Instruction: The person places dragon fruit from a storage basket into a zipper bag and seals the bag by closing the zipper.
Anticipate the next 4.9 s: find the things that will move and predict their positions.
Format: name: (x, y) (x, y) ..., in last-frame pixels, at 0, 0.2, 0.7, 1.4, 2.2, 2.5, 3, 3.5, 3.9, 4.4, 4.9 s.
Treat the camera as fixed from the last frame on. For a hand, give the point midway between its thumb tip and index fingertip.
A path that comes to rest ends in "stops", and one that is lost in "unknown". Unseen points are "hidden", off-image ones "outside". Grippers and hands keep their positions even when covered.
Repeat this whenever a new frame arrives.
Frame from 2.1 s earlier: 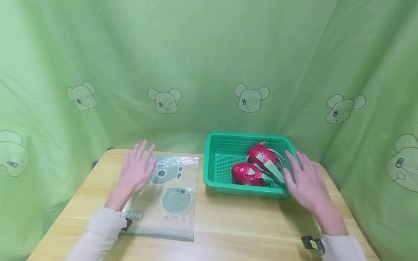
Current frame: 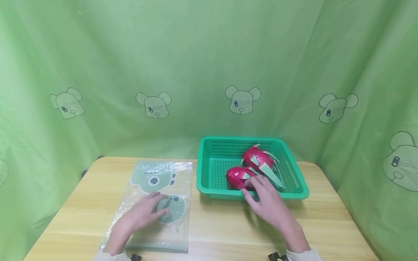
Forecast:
clear zipper bag with green print: (157, 204) (157, 204) (157, 204) (156, 199) (158, 194) (159, 193) (160, 191) (162, 193) (159, 186) (148, 179) (136, 172)
left hand: (180, 201) (181, 211) (178, 227) (176, 224) (181, 212) (176, 212) (177, 204) (176, 192) (165, 180) (148, 167) (128, 160)
right hand: (254, 188) (250, 190) (248, 191) (244, 191) stops

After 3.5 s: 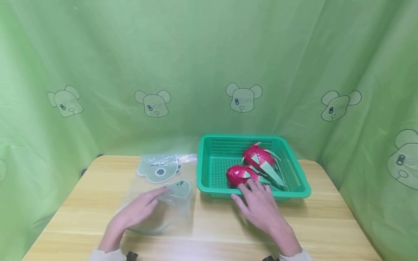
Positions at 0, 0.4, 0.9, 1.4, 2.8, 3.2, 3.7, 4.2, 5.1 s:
clear zipper bag with green print: (162, 193) (158, 186) (147, 178) (134, 172) (90, 174) (107, 172) (119, 175) (127, 176) (134, 180)
left hand: (176, 192) (164, 179) (148, 166) (127, 159) (78, 160) (99, 150) (111, 151) (127, 151) (137, 153)
right hand: (244, 191) (244, 191) (244, 191) (244, 191) (244, 192) (244, 191) (243, 191) (244, 190) (245, 181)

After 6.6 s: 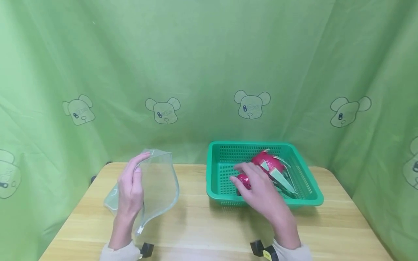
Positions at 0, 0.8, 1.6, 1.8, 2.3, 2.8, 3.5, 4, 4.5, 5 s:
clear zipper bag with green print: (152, 188) (155, 189) (160, 191) (162, 191) (167, 191) (176, 198) (185, 200) (181, 197) (168, 197) (165, 197)
left hand: (154, 160) (159, 160) (168, 163) (169, 163) (176, 165) (189, 170) (201, 178) (191, 174) (171, 170) (164, 168)
right hand: (241, 173) (227, 172) (209, 177) (205, 179) (202, 180) (207, 177) (215, 173) (211, 174) (206, 184) (198, 180)

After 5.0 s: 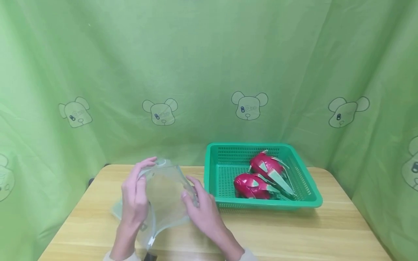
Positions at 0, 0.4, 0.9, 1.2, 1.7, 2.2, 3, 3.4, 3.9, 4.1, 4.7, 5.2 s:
clear zipper bag with green print: (162, 199) (172, 199) (179, 204) (181, 205) (185, 205) (190, 201) (178, 195) (169, 189) (163, 188) (161, 186) stops
left hand: (160, 170) (173, 171) (185, 176) (188, 176) (193, 180) (191, 179) (172, 172) (158, 170) (148, 168) (146, 168) (142, 168) (146, 168)
right hand: (195, 182) (205, 177) (208, 175) (210, 173) (219, 168) (227, 165) (212, 170) (208, 174) (206, 175) (207, 174) (210, 172) (210, 172)

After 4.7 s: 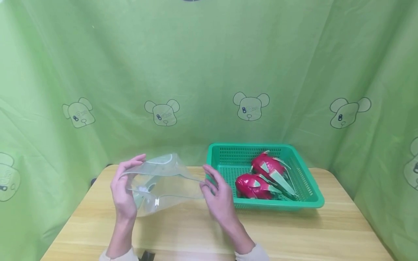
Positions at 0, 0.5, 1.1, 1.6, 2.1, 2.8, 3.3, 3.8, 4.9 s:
clear zipper bag with green print: (162, 184) (164, 184) (171, 187) (175, 189) (176, 192) (162, 184) (159, 181) stops
left hand: (145, 168) (149, 168) (159, 167) (166, 168) (169, 170) (146, 167) (143, 165) (148, 164) (150, 162)
right hand: (212, 173) (212, 172) (210, 173) (211, 173) (212, 171) (216, 168) (220, 166) (238, 163) (262, 166)

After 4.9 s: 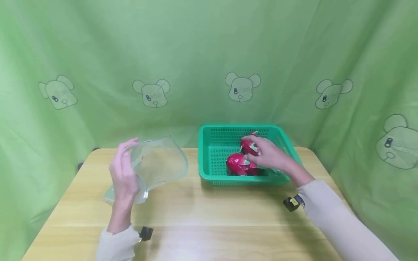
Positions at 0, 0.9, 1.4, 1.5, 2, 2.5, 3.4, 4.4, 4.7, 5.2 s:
right hand: (252, 148) (250, 161) (252, 165) (252, 165) (253, 165) (256, 167) (256, 162) stops

